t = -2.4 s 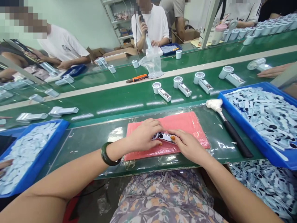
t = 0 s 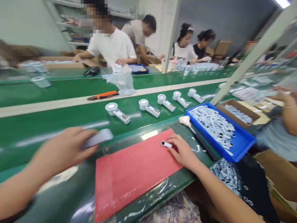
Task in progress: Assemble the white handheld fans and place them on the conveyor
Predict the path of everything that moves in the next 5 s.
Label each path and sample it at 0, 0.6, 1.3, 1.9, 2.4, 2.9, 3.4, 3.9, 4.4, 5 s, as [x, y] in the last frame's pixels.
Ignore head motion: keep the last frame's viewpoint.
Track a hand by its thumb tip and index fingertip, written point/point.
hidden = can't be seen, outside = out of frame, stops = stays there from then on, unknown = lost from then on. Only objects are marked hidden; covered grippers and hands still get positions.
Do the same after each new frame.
white handheld fan: hidden [146, 160] [148, 164] [151, 171] [149, 171] [142, 158] [140, 158] [139, 157] [141, 157] [143, 160]
small white cover with black oval: [167, 144] [155, 155] [150, 163] [152, 172] [151, 171] [147, 156] [143, 158] [142, 155] [148, 144] [148, 157]
right hand: [170, 147]/[166, 144] [161, 154]/[158, 154] [154, 161]/[149, 152] [155, 172]/[148, 163] [155, 172]/[149, 160] [147, 159]/[143, 156] [140, 160]/[141, 155] [140, 156]/[142, 153] [150, 143]/[147, 141] [153, 157]/[146, 142]

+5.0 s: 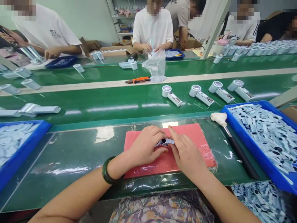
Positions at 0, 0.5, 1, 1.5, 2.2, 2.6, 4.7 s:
white handheld fan: [162, 142] [165, 145] [166, 152] [170, 156] [170, 153] [155, 111] [164, 93]
small white cover with black oval: [168, 141] [169, 144] [167, 153] [169, 160] [168, 154] hidden hidden
left hand: [166, 147]/[169, 140] [165, 145]/[167, 145] [164, 157]/[168, 147] [166, 161]/[170, 154] [164, 155]/[168, 151] [149, 110]/[152, 113] unknown
right hand: [173, 143]/[168, 127] [174, 146]/[170, 142] [174, 150]/[167, 143] [174, 161]/[166, 149] [172, 157]/[166, 146] [211, 138]/[207, 126] [205, 145]/[199, 142]

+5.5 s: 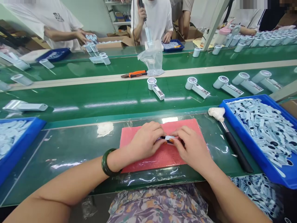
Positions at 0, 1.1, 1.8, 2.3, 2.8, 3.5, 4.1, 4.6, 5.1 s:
white handheld fan: [164, 140] [167, 148] [160, 139] [160, 137] [161, 139] [161, 140] [167, 151] stops
small white cover with black oval: [169, 138] [169, 148] [165, 137] [165, 137] [166, 137] [166, 139] [169, 148] stops
left hand: [165, 138]/[165, 138] [165, 150]/[168, 149] [162, 139]/[166, 137] [165, 139]/[167, 137] [165, 140]/[166, 138] [166, 140]/[166, 138] [163, 155]/[165, 151] [163, 155]/[168, 147] [163, 155]/[167, 146]
right hand: [173, 138]/[171, 139] [170, 150]/[164, 142] [170, 138]/[167, 136] [172, 138]/[167, 139] [172, 139]/[166, 138] [173, 140]/[166, 139] [173, 154]/[168, 142] stops

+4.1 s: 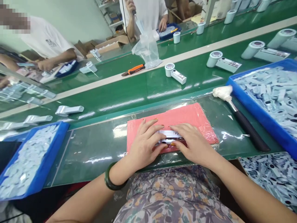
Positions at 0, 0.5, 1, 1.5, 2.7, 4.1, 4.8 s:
white handheld fan: [168, 137] [167, 137] [168, 138] [168, 137] [163, 116] [143, 78] [158, 78]
mallet with white wrapped head: [240, 118] [240, 118] [240, 118] [240, 118] [206, 123] [239, 118] [239, 118]
left hand: [164, 141]/[165, 137] [165, 140]/[169, 134] [165, 141]/[168, 132] [165, 140]/[168, 132] [163, 121]/[159, 114] [133, 81]/[144, 78] unknown
right hand: [175, 139]/[169, 129] [173, 139]/[168, 130] [173, 140]/[168, 130] [173, 139]/[168, 129] [212, 127]/[206, 119] [248, 92]/[246, 87] [209, 99]/[211, 106]

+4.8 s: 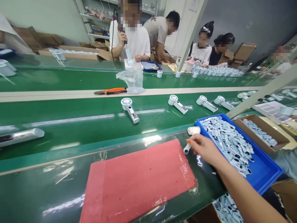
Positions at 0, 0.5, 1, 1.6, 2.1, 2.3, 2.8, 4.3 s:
white handheld fan: hidden [144, 170] [155, 184] [156, 182] [162, 194] [160, 188] [152, 178] [168, 189]
small white cover with black oval: [187, 148] [177, 163] [161, 164] [158, 170] [157, 181] [154, 175] [152, 166] [159, 179]
right hand: [189, 139]/[190, 144] [181, 164]/[175, 158] [166, 170]/[162, 168] [163, 168]/[157, 152] [163, 181]/[152, 172] [161, 173]/[154, 165] [160, 166]/[155, 166] [163, 184]/[156, 170]

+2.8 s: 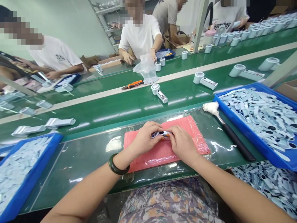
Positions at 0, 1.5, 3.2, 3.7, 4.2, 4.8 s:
white handheld fan: [158, 134] [170, 143] [153, 95] stops
white handheld fan: hidden hidden hidden [164, 137] [147, 136] [147, 136]
small white cover with black oval: [163, 133] [169, 143] hidden hidden hidden hidden
small white cover with black oval: hidden hidden [229, 104] [195, 132] [182, 135] [174, 144]
left hand: [161, 135]/[164, 133] [164, 146]/[166, 139] unknown
right hand: [170, 134]/[166, 134] [172, 146]/[167, 136] [232, 109]/[232, 105] [204, 133]/[198, 131] [189, 140]/[187, 140] [179, 139]/[178, 141]

